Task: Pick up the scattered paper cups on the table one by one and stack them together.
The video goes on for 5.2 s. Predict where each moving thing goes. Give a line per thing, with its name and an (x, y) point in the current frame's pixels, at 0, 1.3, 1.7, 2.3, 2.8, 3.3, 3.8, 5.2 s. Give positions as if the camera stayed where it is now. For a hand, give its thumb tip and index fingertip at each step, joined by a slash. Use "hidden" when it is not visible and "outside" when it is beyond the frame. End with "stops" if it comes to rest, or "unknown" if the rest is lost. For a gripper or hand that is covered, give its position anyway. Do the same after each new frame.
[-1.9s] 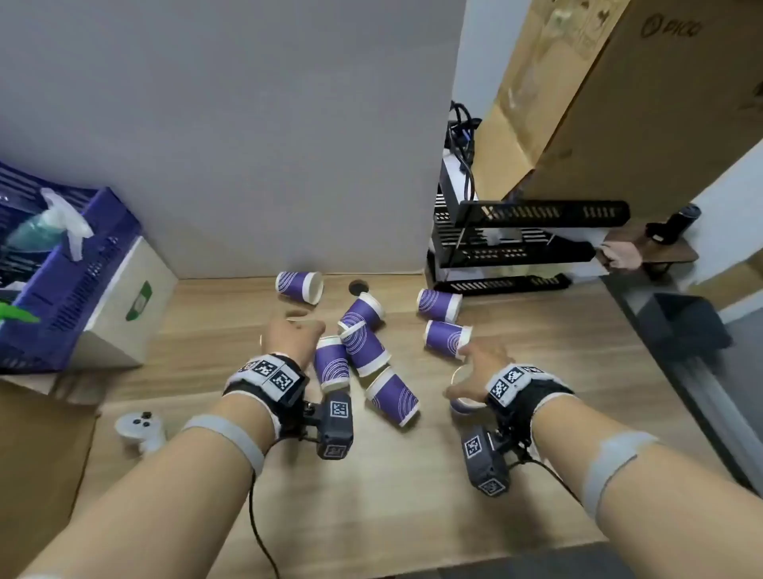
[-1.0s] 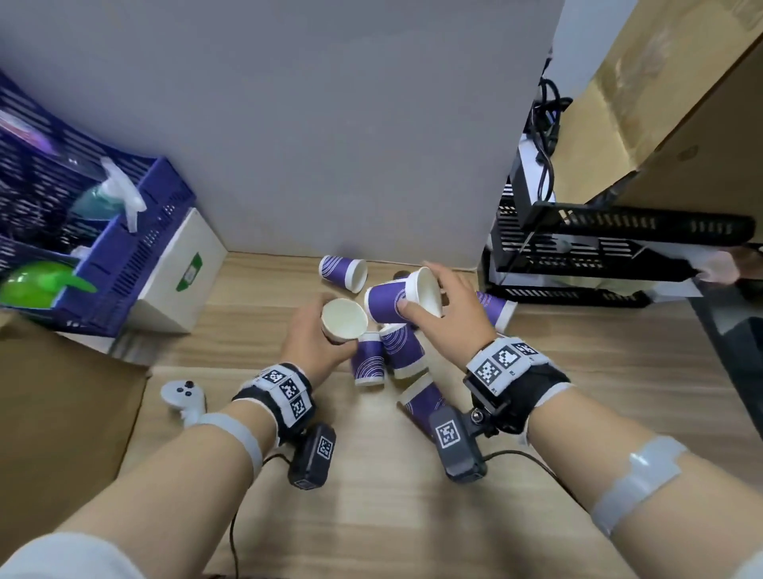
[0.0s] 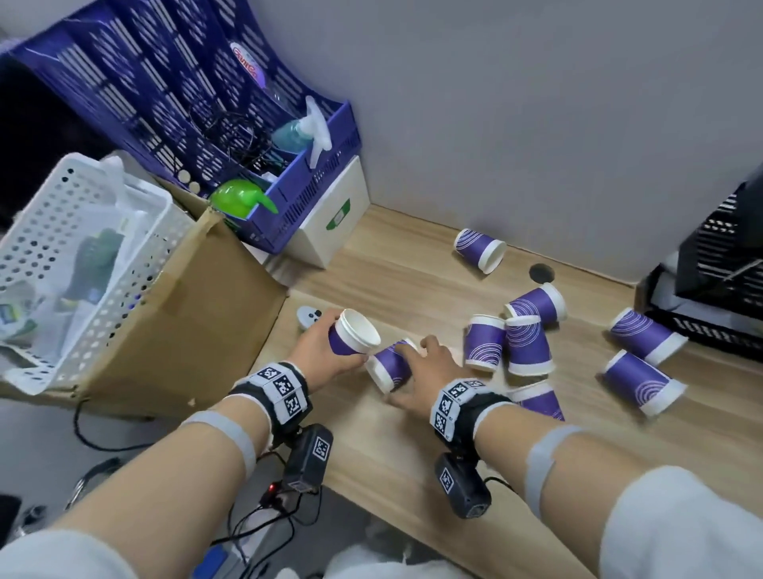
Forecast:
purple paper cup: (347, 335) (425, 312) (416, 324) (436, 310) (462, 322) (451, 338) (435, 350) (484, 351)
purple paper cup: (483, 341) (475, 342) (474, 339) (455, 299) hidden hidden hidden hidden
purple paper cup: (527, 345) (527, 345) (527, 345) (527, 345) (532, 338) (498, 339) (477, 347) hidden
purple paper cup: (539, 401) (539, 401) (539, 401) (539, 401) (539, 401) (539, 401) hidden (520, 336)
left hand: (371, 358)/(353, 322) (436, 340)/(435, 298) (429, 350)/(420, 313) (451, 333)/(438, 298) (478, 348)/(464, 314) (468, 363)/(452, 330) (450, 375)/(435, 342) (498, 381)/(488, 340)
right hand: (384, 399)/(397, 355) (477, 325)/(475, 318) (472, 342)/(485, 319) (470, 303)/(468, 317) (538, 337)/(543, 334) (516, 350)/(528, 371) (491, 359)/(491, 336) (544, 335)/(541, 358)

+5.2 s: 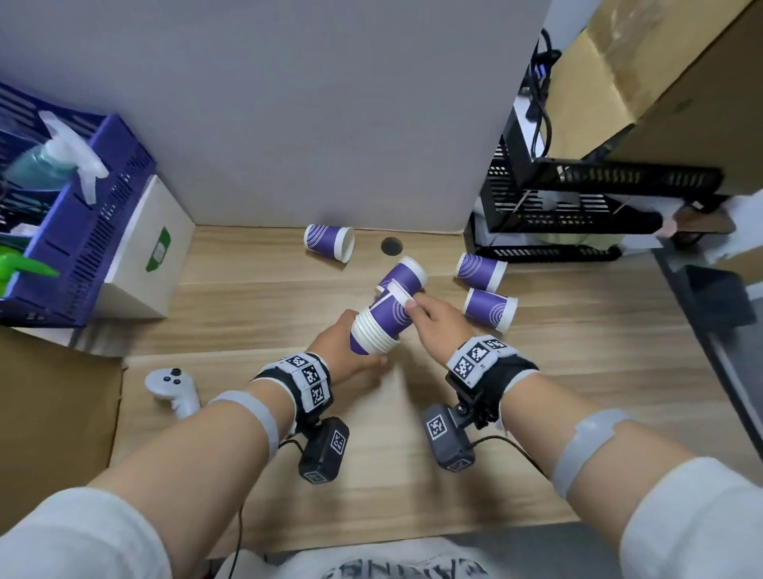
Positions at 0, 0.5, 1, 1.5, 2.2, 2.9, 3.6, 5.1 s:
purple paper cup: (366, 338) (403, 327) (403, 326) (386, 318) (338, 327) (308, 315) (297, 321) (381, 314)
purple paper cup: (490, 309) (490, 309) (475, 300) hidden hidden hidden hidden hidden
purple paper cup: (404, 276) (404, 276) (404, 276) (404, 276) (379, 283) hidden hidden hidden
purple paper cup: (329, 241) (329, 241) (329, 241) (329, 241) (329, 241) (329, 241) (336, 282) hidden
purple paper cup: (480, 271) (480, 271) (480, 271) (480, 271) (480, 271) (480, 271) (480, 271) (430, 281)
left hand: (388, 359)/(366, 325) (428, 350)/(410, 307) (420, 347)/(400, 304) (408, 338)/(384, 310) (358, 344)/(331, 321) (331, 330)/(302, 313) (317, 338)/(293, 316) (401, 333)/(376, 308)
right hand: (409, 303)/(414, 323) (433, 305)/(428, 290) (497, 309)/(491, 318) (423, 319)/(407, 318) (401, 276)/(393, 282) (348, 275)/(329, 264) (353, 271)/(350, 271) (457, 275)/(453, 274)

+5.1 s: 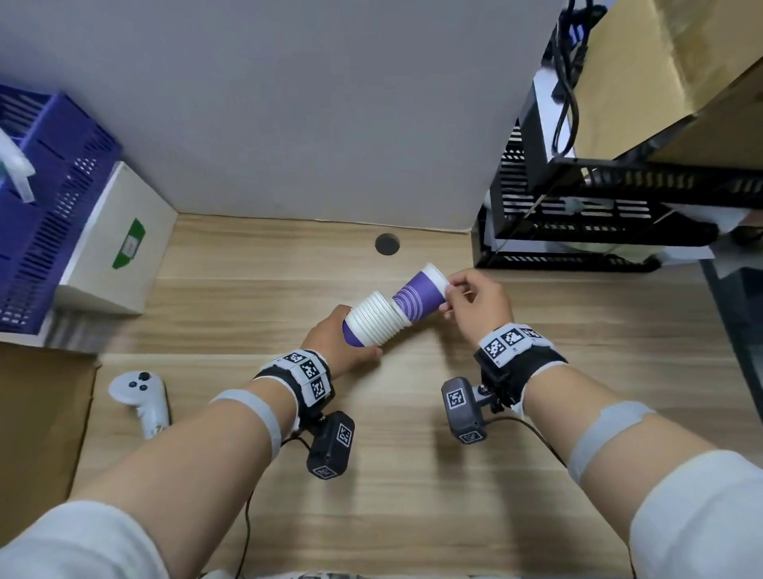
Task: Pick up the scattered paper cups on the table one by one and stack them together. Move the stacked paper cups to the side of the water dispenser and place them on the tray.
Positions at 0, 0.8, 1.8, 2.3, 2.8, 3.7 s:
purple paper cup: (362, 327) (389, 370) outside outside hidden outside
left hand: (381, 352)/(359, 319) (409, 410)/(391, 360) outside outside outside outside
right hand: (451, 290)/(445, 289) (443, 348)/(432, 319) outside unknown

